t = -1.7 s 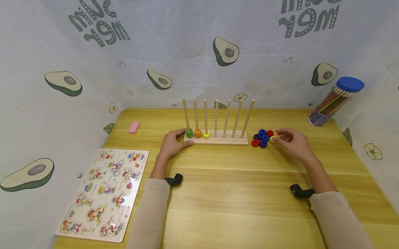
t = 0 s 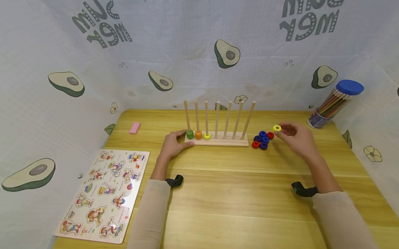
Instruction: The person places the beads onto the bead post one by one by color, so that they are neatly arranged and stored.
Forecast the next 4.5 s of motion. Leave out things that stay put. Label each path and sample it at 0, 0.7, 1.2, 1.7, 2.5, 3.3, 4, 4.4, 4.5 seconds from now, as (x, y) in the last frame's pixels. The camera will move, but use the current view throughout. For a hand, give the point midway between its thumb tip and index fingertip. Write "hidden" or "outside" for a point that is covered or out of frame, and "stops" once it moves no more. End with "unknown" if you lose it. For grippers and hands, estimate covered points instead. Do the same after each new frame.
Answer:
yellow bead: (277, 129) (254, 106) (227, 98) (212, 98) (207, 103) (207, 133) stops
right hand: (286, 129) (263, 106) (235, 98) (219, 99) (213, 104) (247, 103) (270, 131) (272, 138) (273, 140)

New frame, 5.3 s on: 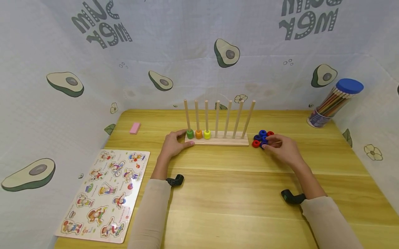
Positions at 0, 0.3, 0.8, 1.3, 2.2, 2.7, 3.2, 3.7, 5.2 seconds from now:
dark purple bead: (264, 145) (264, 144) (265, 143) (268, 129) (240, 105) (225, 99) (219, 100) (219, 103) (216, 136)
right hand: (273, 143) (272, 144) (273, 143) (277, 129) (247, 105) (232, 99) (226, 100) (225, 104) (269, 127)

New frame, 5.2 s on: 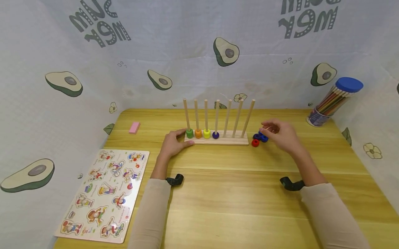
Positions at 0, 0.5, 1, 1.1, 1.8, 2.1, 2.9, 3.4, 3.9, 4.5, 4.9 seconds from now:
dark purple bead: (256, 137) (256, 137) (256, 137) (256, 137) (257, 135) (261, 129) (263, 102) (237, 98) (224, 98) (219, 99) (218, 100)
right hand: (269, 126) (267, 133) (267, 136) (266, 136) (266, 134) (269, 129) (271, 102) (244, 97) (231, 97) (225, 98) (224, 101)

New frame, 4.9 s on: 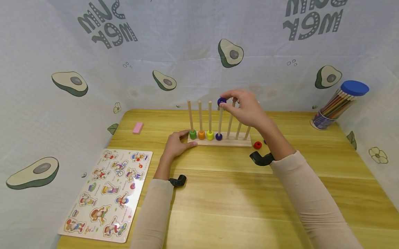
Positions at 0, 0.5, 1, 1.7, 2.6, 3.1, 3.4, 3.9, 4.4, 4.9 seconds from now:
dark purple bead: (222, 102) (219, 133) stops
red bead: (257, 145) (257, 145) (257, 145) (257, 145) (258, 144) (258, 145) (261, 140) (270, 121) (263, 104) (243, 97)
right hand: (228, 102) (236, 100) (269, 105) (269, 136) (267, 144) (266, 146) (270, 141) (278, 121) (272, 103) (251, 97)

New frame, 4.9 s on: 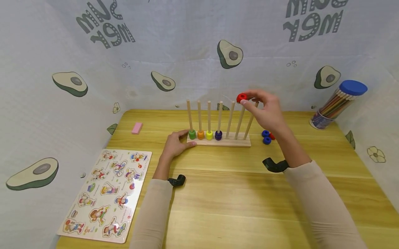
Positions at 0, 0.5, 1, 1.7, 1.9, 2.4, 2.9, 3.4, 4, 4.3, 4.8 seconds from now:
red bead: (242, 98) (235, 100) (228, 138) stops
red bead: (272, 137) (272, 137) (272, 137) (272, 137) (272, 137) (272, 137) (272, 137) (274, 135) (276, 134) (280, 129) (279, 117)
right hand: (250, 98) (242, 100) (243, 103) (273, 108) (279, 116) (287, 127) (286, 131) (282, 134) (284, 133) (289, 128) (287, 116)

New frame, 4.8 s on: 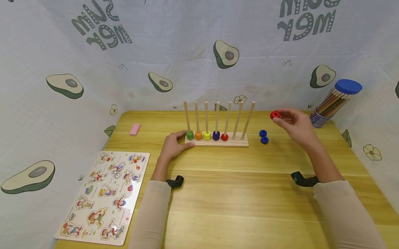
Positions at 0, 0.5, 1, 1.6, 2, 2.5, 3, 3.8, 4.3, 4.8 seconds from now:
red bead: (275, 116) (265, 103) (242, 97) (231, 99) (230, 103) (225, 134) stops
right hand: (283, 115) (274, 103) (249, 96) (239, 99) (238, 103) (242, 101) (269, 104) (275, 131) (273, 136) (272, 139)

